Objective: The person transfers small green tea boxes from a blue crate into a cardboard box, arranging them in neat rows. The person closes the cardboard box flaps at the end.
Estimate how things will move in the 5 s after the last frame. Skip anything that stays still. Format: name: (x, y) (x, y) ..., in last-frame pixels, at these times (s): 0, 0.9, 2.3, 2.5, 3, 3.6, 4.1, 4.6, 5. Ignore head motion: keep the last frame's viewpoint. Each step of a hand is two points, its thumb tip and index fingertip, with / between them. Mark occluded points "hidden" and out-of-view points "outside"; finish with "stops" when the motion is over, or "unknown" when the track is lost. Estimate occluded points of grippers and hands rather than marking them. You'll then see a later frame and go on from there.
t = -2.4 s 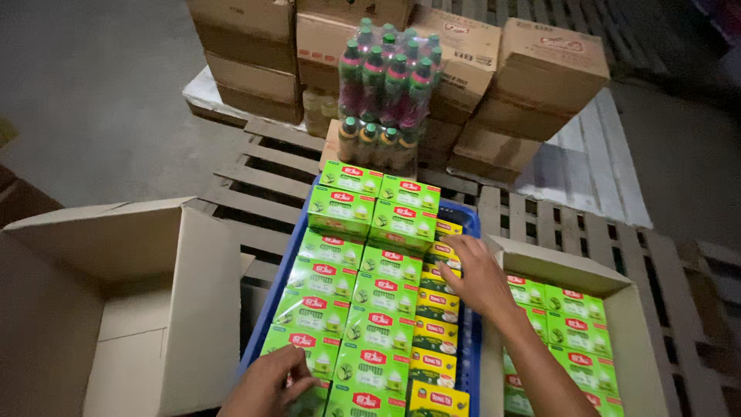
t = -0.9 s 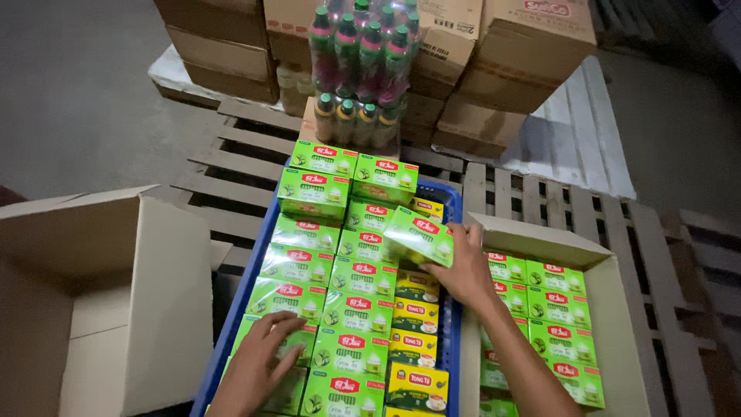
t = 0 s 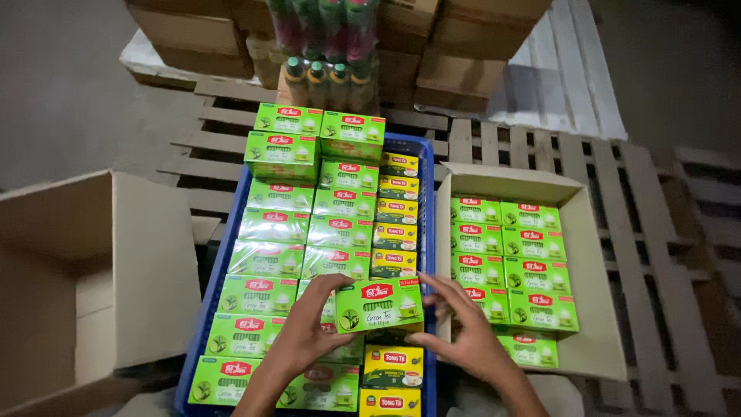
green tea box: (380, 305) (522, 326) (555, 349) (555, 351) (541, 355) (534, 353) stops
left hand: (358, 337)/(353, 288) (509, 355)/(519, 330) (537, 374)/(541, 357) (523, 360)/(544, 356) (507, 373)/(540, 365) (465, 323)/(490, 270) (462, 337)/(489, 283) (462, 327)/(483, 287) (456, 320)/(461, 313)
right hand: (413, 342)/(421, 280) (614, 321)/(646, 315) (678, 355)/(670, 343) (677, 352)/(670, 341) (681, 353)/(668, 344) (665, 344)/(662, 340) (643, 340)/(652, 339) stops

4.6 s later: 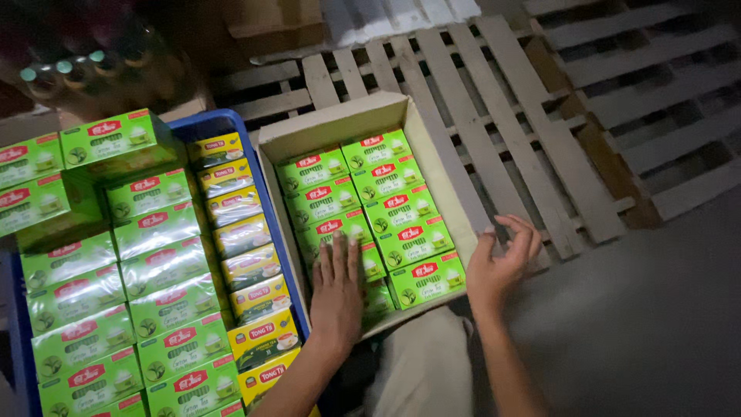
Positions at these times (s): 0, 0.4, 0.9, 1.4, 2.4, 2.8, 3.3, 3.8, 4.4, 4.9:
green tea box: (25, 206) (25, 206) (25, 206) (25, 206) (53, 216) (66, 223) (187, 235) (378, 256) (352, 299) (357, 302)
left hand: (356, 291)/(354, 245) (344, 289)/(347, 280) (344, 367)/(350, 338) outside/(80, 411) (199, 389)/(207, 370) (174, 412)/(180, 376) outside/(140, 388) (239, 396)/(244, 369) (331, 372)/(329, 343) (331, 367)/(333, 341)
right hand: (492, 241)/(497, 226) (494, 240)/(497, 227) (445, 244)/(441, 231) (202, 289)/(197, 271) (98, 241)/(71, 188) (109, 249)/(68, 200) (214, 261)/(218, 209) (406, 281)/(385, 230) (390, 317)/(356, 278) (389, 325)/(371, 296)

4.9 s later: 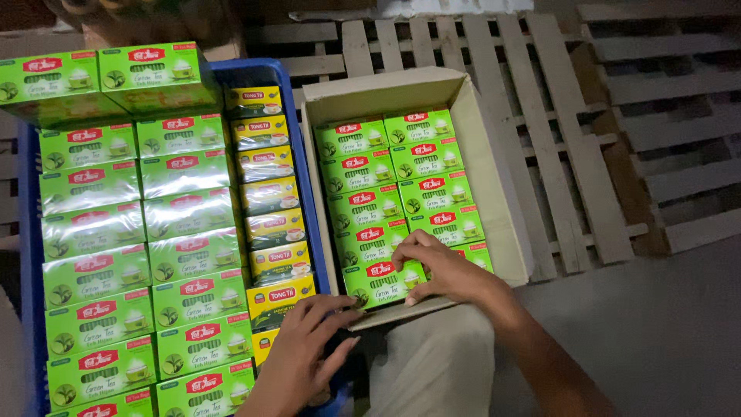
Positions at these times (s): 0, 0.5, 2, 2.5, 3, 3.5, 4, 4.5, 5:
right hand: (412, 311)/(398, 279) (404, 304)/(395, 289) (386, 304)/(386, 251) (391, 275)/(404, 255) (382, 289)/(389, 241) (375, 289)/(382, 231) (364, 292)/(357, 195) (357, 208)/(382, 155) (354, 214)/(380, 167)

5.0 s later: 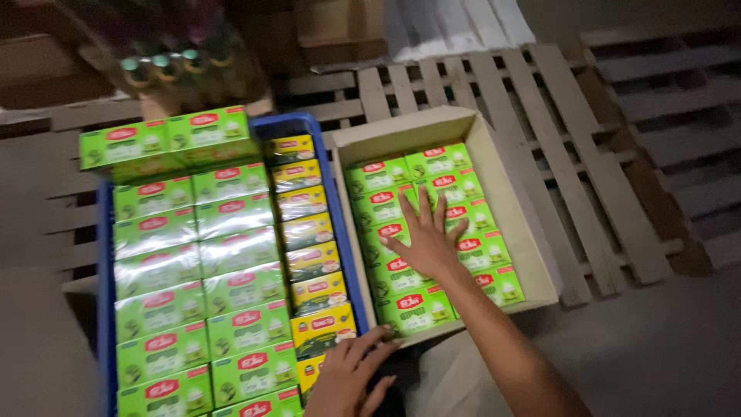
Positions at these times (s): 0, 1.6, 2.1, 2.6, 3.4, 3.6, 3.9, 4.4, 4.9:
green tea box: (124, 145) (120, 147) (90, 154) (141, 260) (408, 309) (422, 293) (439, 186) (437, 152) (439, 150)
left hand: (393, 383)/(396, 348) (145, 181)/(106, 121) (121, 193)/(70, 140) (164, 297)/(131, 237) (390, 343)/(387, 280) (403, 341)/(377, 268) (390, 330)/(402, 309) (398, 332)/(403, 328) (402, 329)/(391, 309)

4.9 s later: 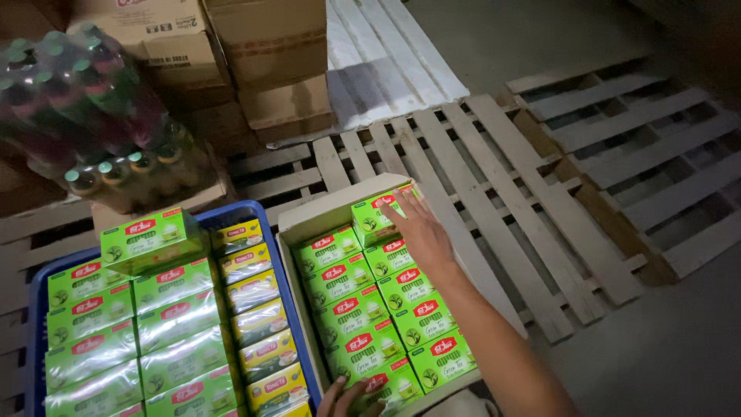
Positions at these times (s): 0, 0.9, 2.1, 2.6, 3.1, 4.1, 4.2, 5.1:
green tea box: (144, 239) (144, 239) (144, 239) (156, 233) (130, 285) (356, 413) (376, 381) (322, 234)
left hand: (380, 406)/(365, 385) outside/(380, 415) (130, 321)/(83, 288) (156, 272)/(130, 224) (151, 328)/(103, 288) outside/(312, 386) outside/(308, 374) outside
right hand: (423, 237)/(383, 210) (389, 252)/(371, 224) unknown

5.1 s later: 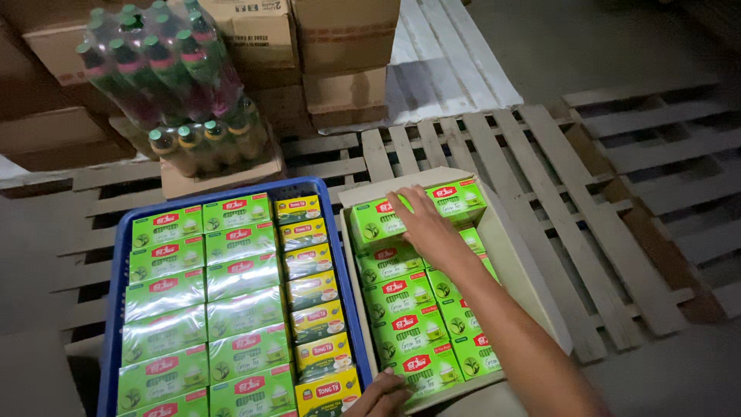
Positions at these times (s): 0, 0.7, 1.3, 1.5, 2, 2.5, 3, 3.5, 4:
right hand: (414, 239)/(391, 202) (395, 245)/(377, 212) (387, 252)/(405, 208) (393, 252)/(399, 211) (398, 264)/(394, 215) (416, 269)/(387, 218) (335, 358)/(327, 343) (342, 352)/(334, 338) (352, 339)/(348, 334)

